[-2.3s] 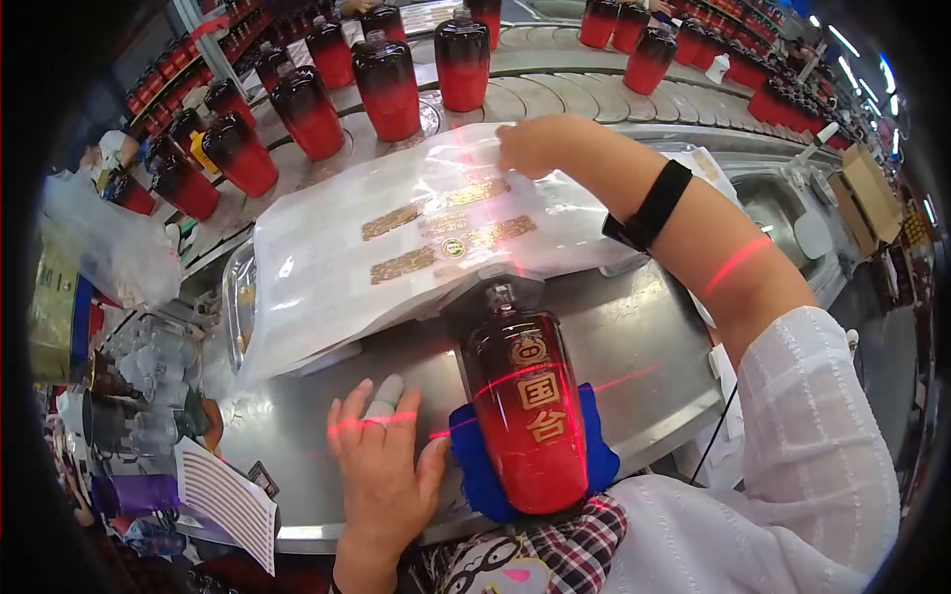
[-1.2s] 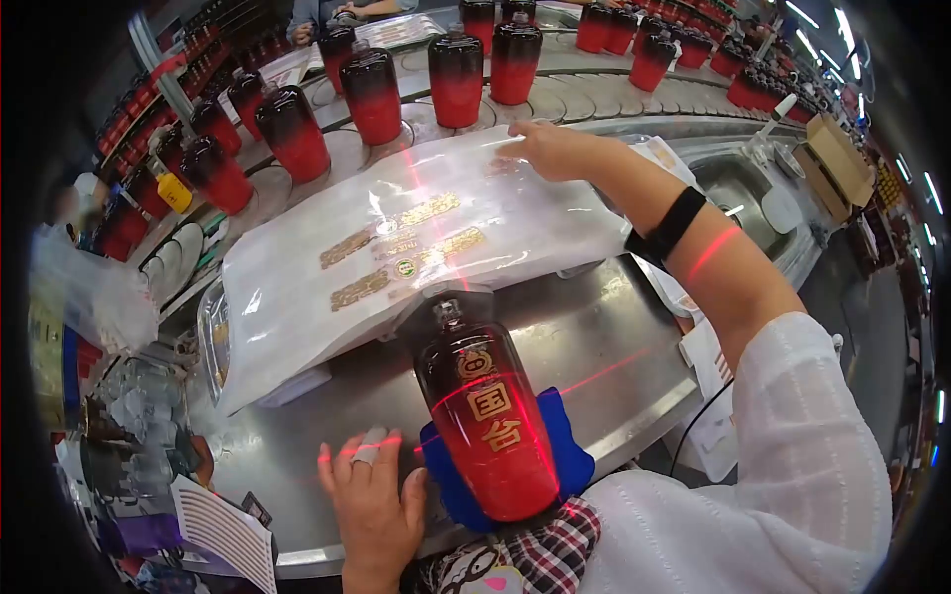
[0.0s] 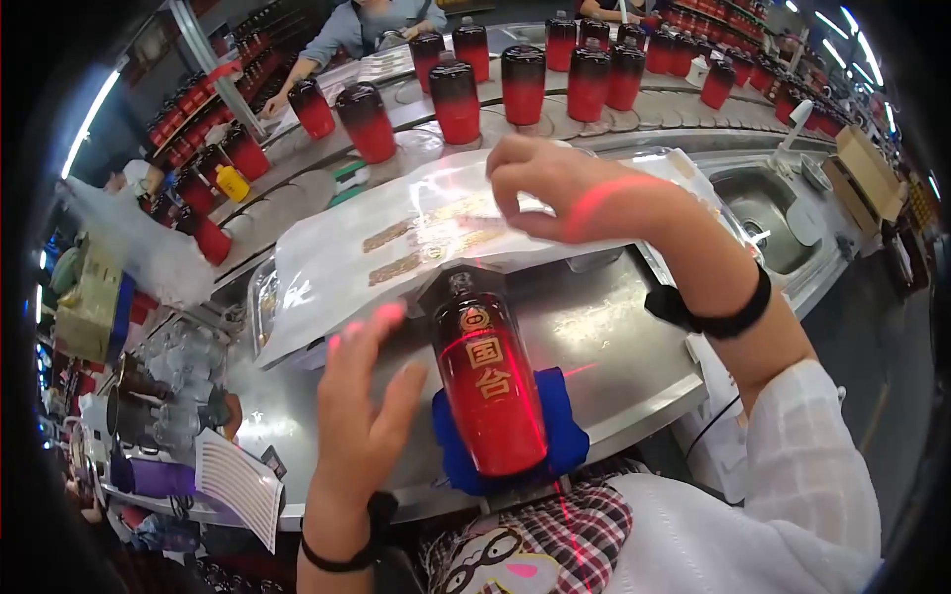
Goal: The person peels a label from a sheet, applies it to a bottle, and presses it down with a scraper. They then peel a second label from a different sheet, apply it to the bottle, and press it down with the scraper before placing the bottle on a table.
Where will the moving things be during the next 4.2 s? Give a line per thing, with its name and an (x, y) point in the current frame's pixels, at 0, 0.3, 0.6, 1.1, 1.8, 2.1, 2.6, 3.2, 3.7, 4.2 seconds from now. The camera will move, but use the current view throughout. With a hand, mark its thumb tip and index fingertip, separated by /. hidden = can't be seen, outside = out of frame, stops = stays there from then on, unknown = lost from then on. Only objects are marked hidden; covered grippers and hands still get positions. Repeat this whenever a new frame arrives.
small clear label with gold text: (478, 224) (477, 346) (484, 387) (509, 415) (511, 424) (510, 426) (502, 446) (506, 446) stops
left hand: (418, 368)/(400, 320) (449, 358)/(448, 355) (471, 400)/(469, 393) (494, 425)/(494, 422) (488, 436)/(499, 432) (487, 437)/(496, 436) (476, 464)/(469, 461) (479, 460)/(471, 464) (476, 452)/(469, 460) (489, 446)/(443, 405)
right hand: (517, 221)/(519, 211) (508, 362)/(495, 322) (499, 406)/(494, 385) (533, 429)/(530, 409) (542, 435)/(530, 418) (538, 432)/(536, 421) (540, 451)/(541, 441) (541, 447)/(549, 439) (539, 433)/(544, 425) (536, 441)/(547, 424)

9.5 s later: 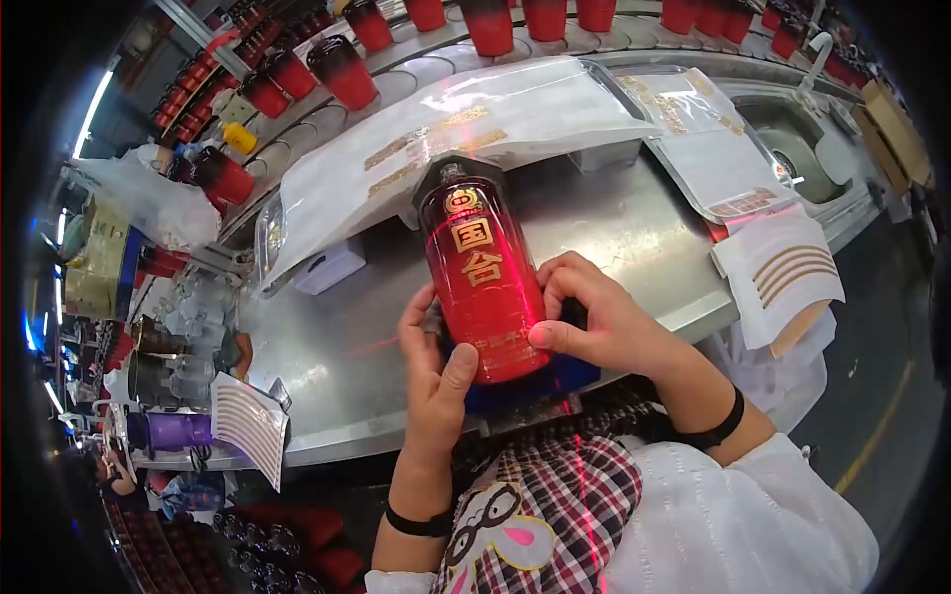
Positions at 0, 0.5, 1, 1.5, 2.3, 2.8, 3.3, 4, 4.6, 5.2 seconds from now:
gold band label with green emblem: (432, 159) (432, 159) (432, 159) (432, 159) (432, 159) (432, 159) (431, 158) (426, 157) (404, 106) (429, 16)
dark green scraper: (572, 310) (561, 325) (574, 333) (505, 376) (616, 288) hidden hidden hidden hidden (604, 84)
left hand: (470, 345)/(433, 284) (469, 333)/(434, 284) (509, 388)/(472, 338) (499, 375)/(428, 318) (533, 392)/(539, 349) (382, 312)/(353, 264) (422, 325)/(391, 275) (349, 315)/(331, 270) (399, 118)/(401, 127) (352, 47)/(373, 36)
right hand: (531, 344)/(557, 317) (554, 314)/(555, 275) (565, 312)/(566, 292) (540, 395)/(523, 383) (618, 267)/(611, 242) (571, 120)/(525, 122) (526, 142)/(491, 139) (447, 154)/(445, 149) (413, 76)/(408, 67) (514, 17)/(517, 42)

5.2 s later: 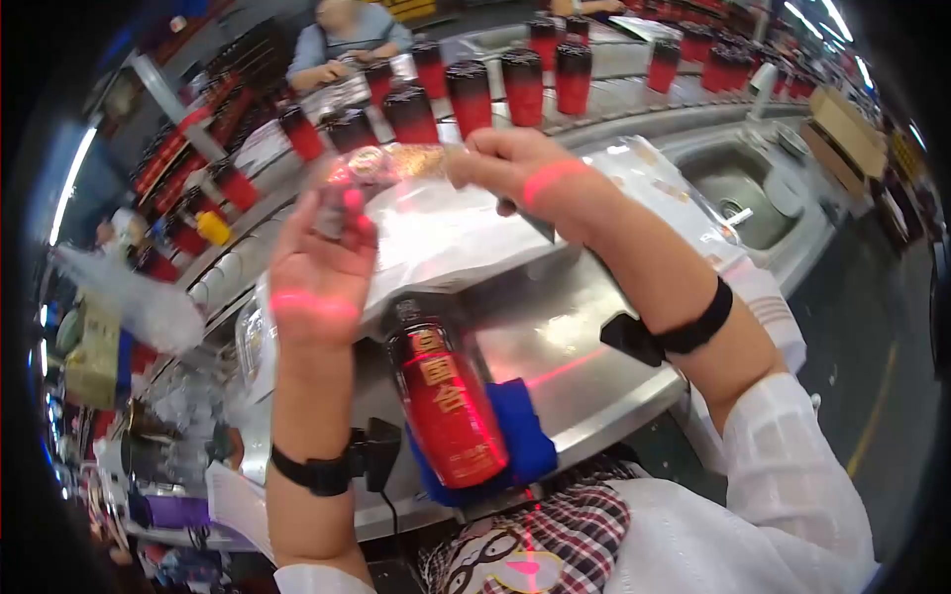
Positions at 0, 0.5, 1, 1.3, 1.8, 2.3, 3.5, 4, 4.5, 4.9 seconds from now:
gold band label with green emblem: (371, 165) (699, 213) (733, 219) (719, 214) (621, 189) (391, 488) (458, 428) stops
dark green scraper: (535, 224) hidden hidden hidden hidden hidden (559, 394) (554, 392) stops
left hand: (307, 199)/(324, 183) (285, 307)/(308, 274) (288, 408)/(296, 386) (326, 410)/(333, 395) (363, 358)/(378, 328) (408, 478)/(417, 470) (406, 434)/(407, 446) stops
right hand: (448, 167)/(455, 185) (709, 207)/(710, 205) (748, 241)/(747, 239) (744, 242)/(747, 235) (623, 152)/(638, 141) (440, 412)/(484, 386) (523, 404)/(532, 408) stops

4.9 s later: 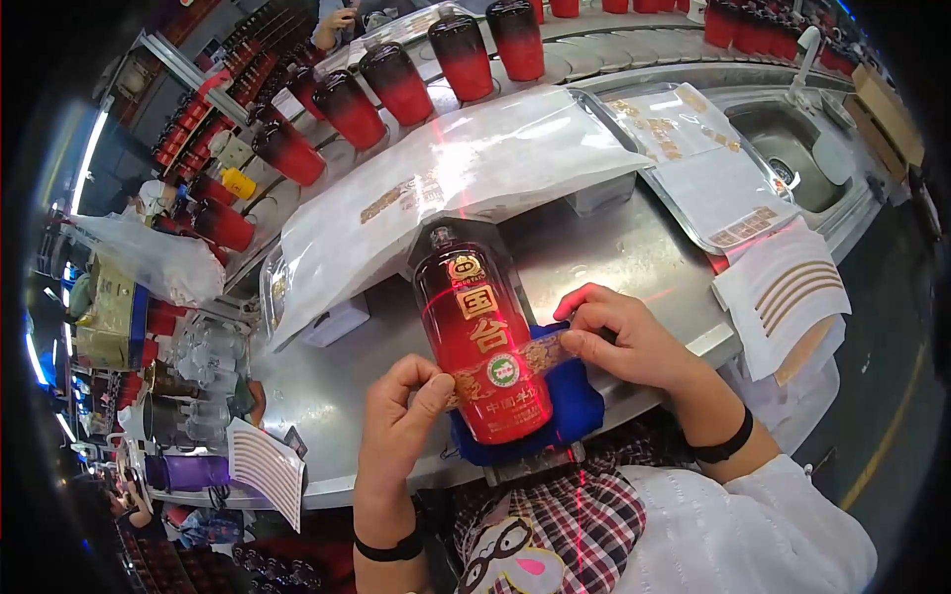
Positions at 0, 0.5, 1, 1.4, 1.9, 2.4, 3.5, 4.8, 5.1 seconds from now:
gold band label with green emblem: (504, 370) (504, 369) (503, 370) (503, 370) (500, 370) (485, 379) hidden (482, 376) (467, 383)
left hand: (447, 378)/(445, 393) (448, 379)/(446, 391) (450, 379)/(445, 390) (448, 382)/(445, 392) (496, 446)/(429, 374) (478, 426)/(421, 345) (489, 418)/(426, 345) (524, 418)/(440, 362) (524, 422)/(434, 362)
right hand: (566, 344)/(577, 347) (564, 346)/(574, 345) (537, 403)/(509, 359) (535, 401)/(510, 367) (532, 423)/(506, 353) (538, 432)/(515, 346) unknown

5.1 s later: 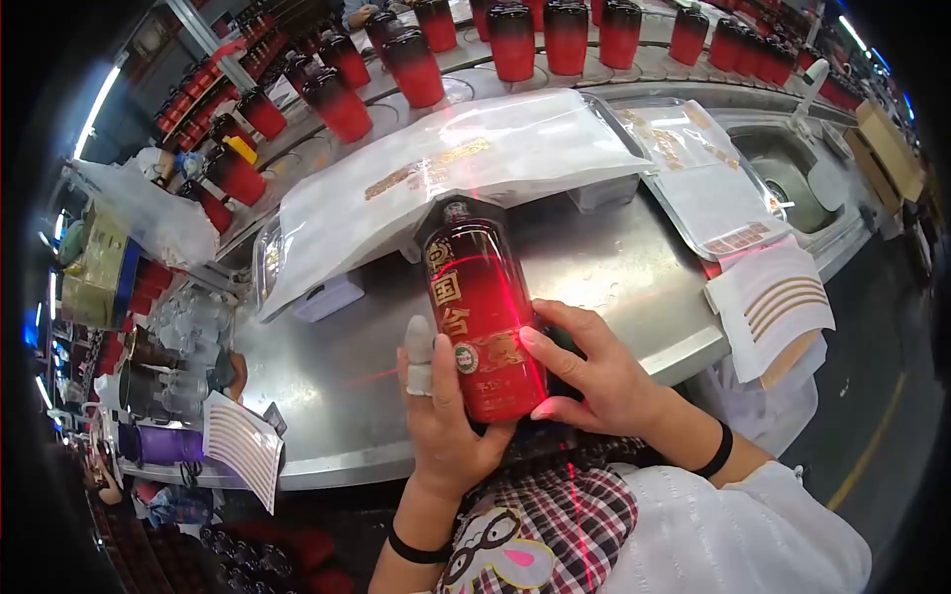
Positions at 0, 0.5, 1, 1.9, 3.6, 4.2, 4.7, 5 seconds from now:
gold band label with green emblem: (470, 358) (495, 352) stops
left hand: (521, 403)/(439, 332) (525, 405)/(460, 334) (523, 407)/(461, 341) (521, 406)/(463, 342) (519, 407)/(464, 344) (519, 405)/(464, 343) (520, 406)/(453, 341) (520, 407)/(450, 340)

